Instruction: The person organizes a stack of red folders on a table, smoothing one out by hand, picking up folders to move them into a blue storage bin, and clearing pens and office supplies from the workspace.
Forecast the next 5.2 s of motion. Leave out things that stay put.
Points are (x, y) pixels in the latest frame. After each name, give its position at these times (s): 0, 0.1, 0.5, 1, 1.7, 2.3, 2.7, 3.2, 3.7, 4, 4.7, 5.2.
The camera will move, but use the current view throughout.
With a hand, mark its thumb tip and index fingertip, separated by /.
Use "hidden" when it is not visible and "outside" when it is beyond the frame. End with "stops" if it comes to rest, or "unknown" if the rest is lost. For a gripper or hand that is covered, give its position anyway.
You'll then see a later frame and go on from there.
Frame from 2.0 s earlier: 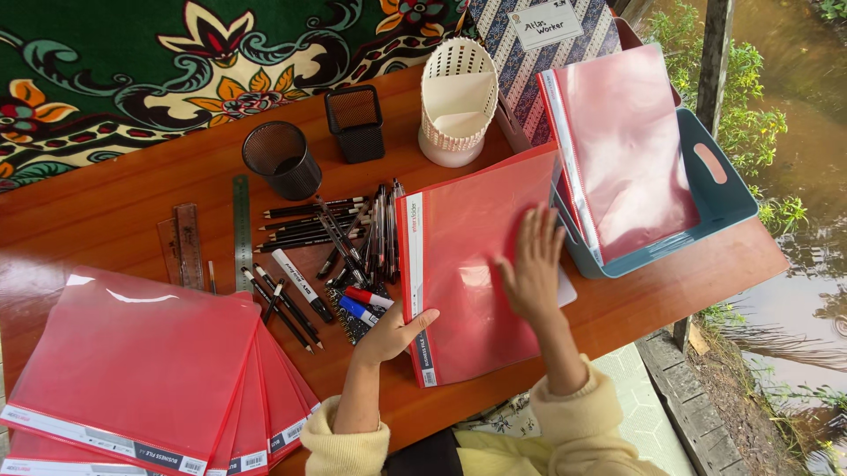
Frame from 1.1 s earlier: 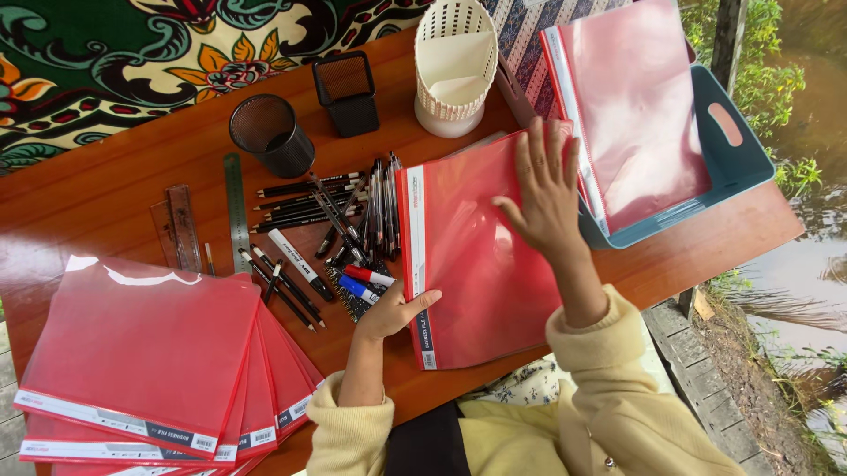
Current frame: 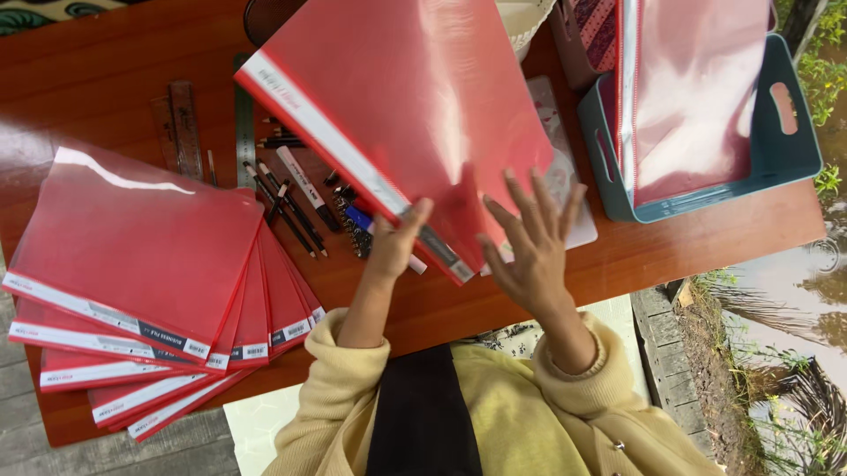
red plastic folder with clear cover: (404, 112) (425, 115) (601, 117) (654, 137) (642, 106) (653, 149) (824, 75) (726, 104) (715, 93) (662, 91) stops
red plastic folder with clear cover: (135, 254) (135, 254) (135, 254) (135, 254) (135, 254) (135, 254) (135, 254) (135, 254) (135, 254) (135, 254) (141, 244) (156, 234)
left hand: (427, 202)/(424, 194) (465, 221)/(467, 199) (504, 245)/(526, 192) (465, 177)/(460, 156) (520, 211)/(489, 142) (501, 247)/(536, 199) (657, 148)/(660, 101) (660, 167)/(676, 111) (658, 164)/(673, 109) (463, 194)/(447, 138) (178, 285)/(107, 304) (165, 304)/(116, 303)
right hand: (476, 232)/(491, 192) (454, 257)/(483, 192) (548, 214)/(545, 190) (637, 206)/(644, 188) (582, 208)/(594, 186) (679, 166)/(718, 130) (842, 151)/outside (791, 141)/(795, 135) (732, 132)/(773, 109) (761, 116)/(771, 99) (313, 185)/(299, 175) (227, 225)/(224, 179)

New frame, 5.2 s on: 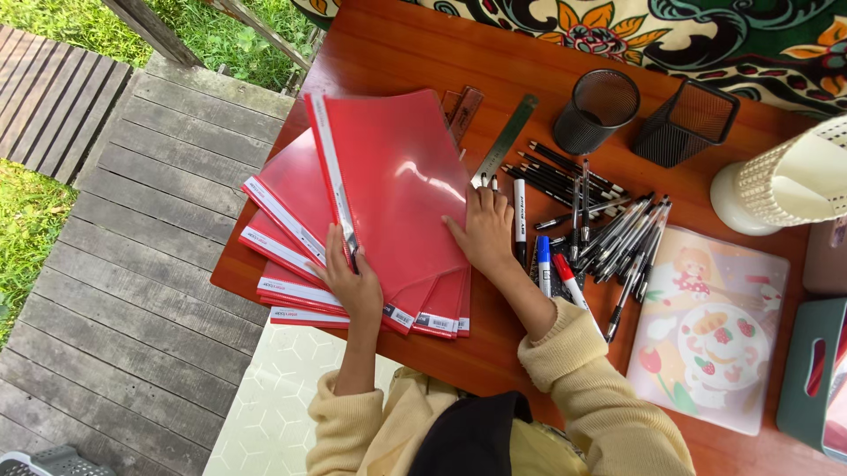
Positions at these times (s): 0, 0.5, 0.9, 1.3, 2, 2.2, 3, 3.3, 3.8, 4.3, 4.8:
red plastic folder with clear cover: (390, 192) (410, 182) (481, 175) (648, 235) (611, 215) (607, 215) (620, 235) (626, 229) (621, 218) (613, 212) (617, 219)
left hand: (363, 248)/(339, 226) (356, 252)/(346, 236) (421, 269)/(407, 241) (564, 284)/(558, 234) (545, 276)/(539, 243) (546, 277)/(541, 242) (557, 294)/(550, 244) (557, 292)/(551, 247) (554, 287)/(552, 258) (551, 289)/(548, 270) (561, 285)/(556, 255)
right hand: (446, 219)/(471, 185) (468, 219)/(485, 171) (571, 249)/(578, 226) (721, 328)/(757, 307) (511, 334)/(545, 287) (570, 317)/(619, 276) (689, 324)/(732, 325) (621, 324)/(659, 310) (564, 323)/(607, 282) (702, 318)/(734, 305) (705, 326)/(729, 322)

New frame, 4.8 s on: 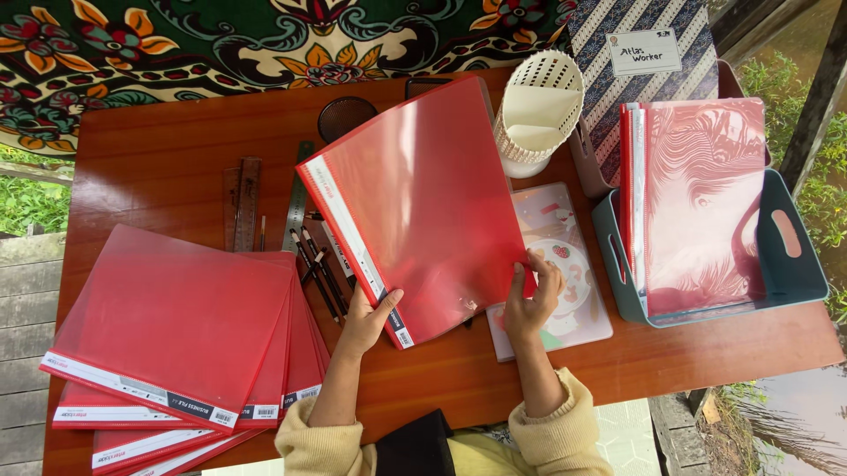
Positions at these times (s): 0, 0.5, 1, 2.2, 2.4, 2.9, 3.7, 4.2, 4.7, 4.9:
red plastic folder with clear cover: (418, 212) (418, 212) (418, 217) (429, 233) (424, 225) (432, 229) (436, 230) stops
right hand: (518, 265)/(528, 253) (397, 355)/(393, 304) (471, 276)/(502, 234) (415, 321)/(433, 267) (393, 345)/(401, 287) (472, 277)/(507, 242) (462, 282)/(489, 240) (407, 334)/(413, 283) (473, 274)/(498, 238) (500, 267)/(525, 237)

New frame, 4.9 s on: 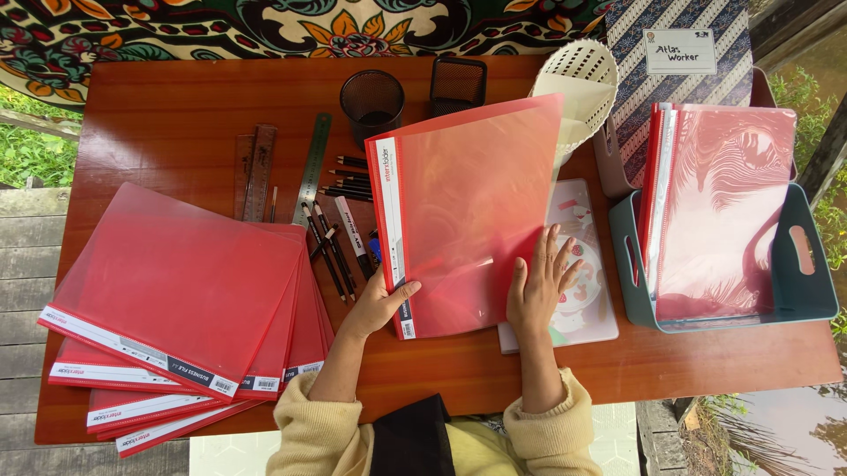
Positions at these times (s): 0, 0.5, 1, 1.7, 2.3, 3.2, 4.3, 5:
red plastic folder with clear cover: (461, 218) (464, 220) (466, 220) (460, 215) (463, 217) (459, 213) (471, 229) (477, 235)
right hand: (520, 259)/(548, 230) (424, 311)/(434, 265) (512, 260)/(537, 230) (455, 285)/(470, 243) (478, 274)/(498, 241) (476, 263)/(513, 221) (470, 211)/(525, 157) (530, 142)/(579, 95)

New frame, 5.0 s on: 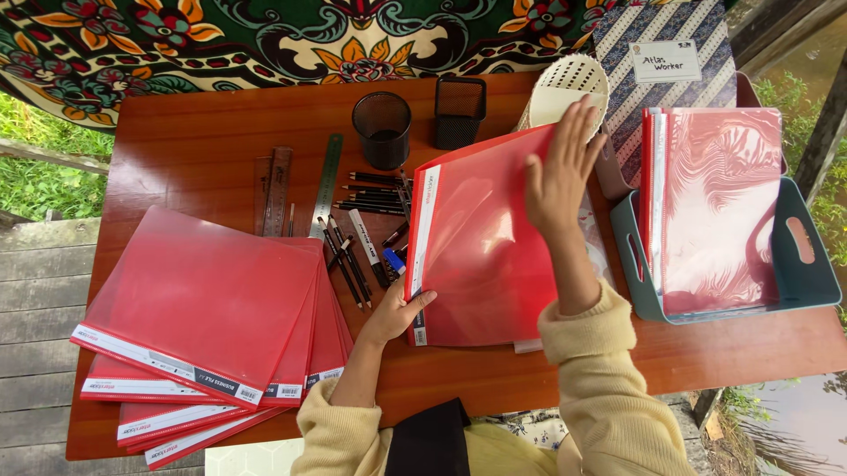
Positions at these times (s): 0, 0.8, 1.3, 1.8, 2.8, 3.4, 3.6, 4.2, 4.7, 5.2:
red plastic folder with clear cover: (487, 241) (494, 246) (499, 255) (496, 246) (409, 181) (435, 188) (442, 192) (591, 194) (639, 242) (628, 239)
left hand: (435, 294)/(430, 260) (434, 295)/(431, 266) (437, 299)/(433, 267) (434, 293)/(431, 278) (409, 275)/(388, 244) (419, 281)/(411, 262) (422, 283)/(415, 268) (491, 287)/(494, 262) (544, 275)/(550, 241) (531, 269)/(538, 247)
right hand: (534, 150)/(577, 104) (465, 173)/(492, 160) (576, 156)/(585, 153) (580, 172)/(593, 144) (482, 315)/(467, 305) (541, 285)/(533, 280) (558, 288)/(566, 273) (574, 294)/(582, 262) (590, 295)/(593, 279) (589, 293)/(595, 276)

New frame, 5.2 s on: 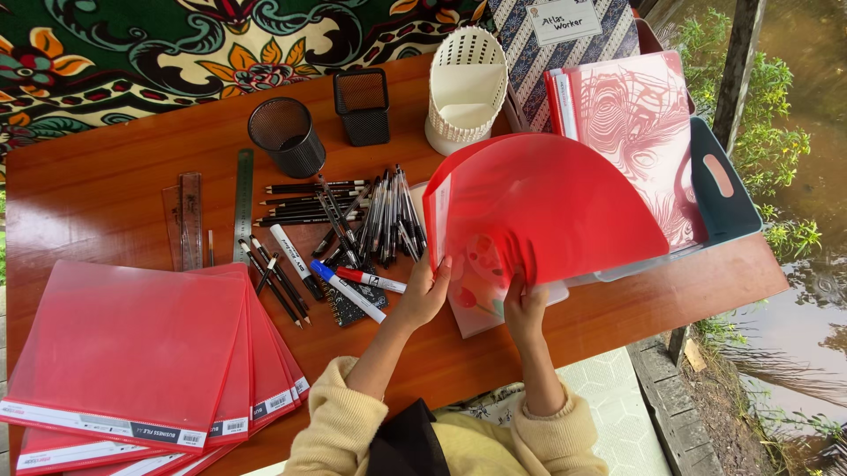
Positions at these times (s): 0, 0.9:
red plastic folder with clear cover: (540, 212) (666, 155)
left hand: (450, 261)/(455, 237) (590, 232)/(580, 184)
right hand: (519, 271)/(521, 253) (712, 213)/(764, 195)

